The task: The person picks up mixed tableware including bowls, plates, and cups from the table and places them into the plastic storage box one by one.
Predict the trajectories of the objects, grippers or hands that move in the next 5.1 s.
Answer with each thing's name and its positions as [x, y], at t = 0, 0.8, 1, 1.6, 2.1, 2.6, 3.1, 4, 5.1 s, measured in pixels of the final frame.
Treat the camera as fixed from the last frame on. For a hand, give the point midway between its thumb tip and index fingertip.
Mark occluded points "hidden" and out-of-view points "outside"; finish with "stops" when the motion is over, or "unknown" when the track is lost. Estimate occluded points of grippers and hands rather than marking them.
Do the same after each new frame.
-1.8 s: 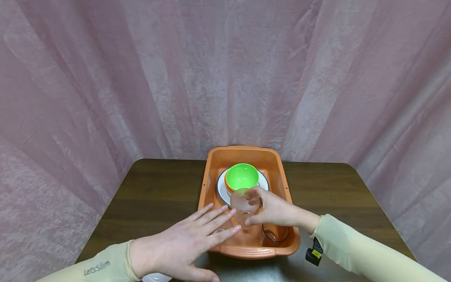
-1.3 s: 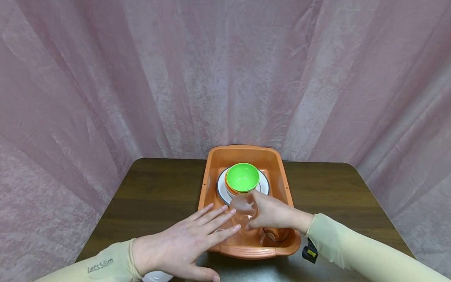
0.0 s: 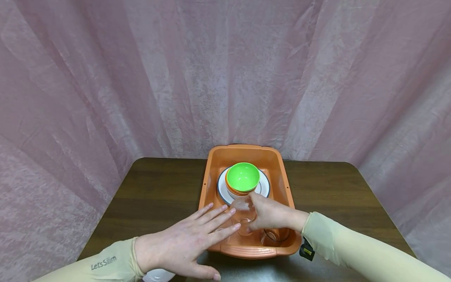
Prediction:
right hand: [241, 211] [244, 213] [244, 211] [256, 203] [265, 209] [269, 220] unknown

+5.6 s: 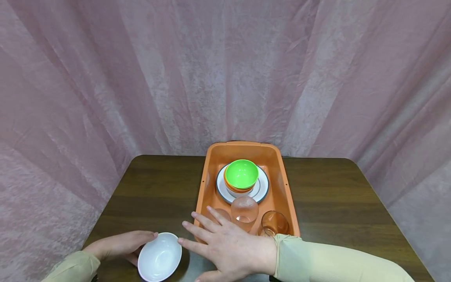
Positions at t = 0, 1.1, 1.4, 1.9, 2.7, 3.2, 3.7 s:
white bowl: [160, 257] [150, 251] [150, 243] [158, 230] [175, 203] [195, 198] [219, 199]
left hand: [158, 239] [151, 231] [149, 225] unknown

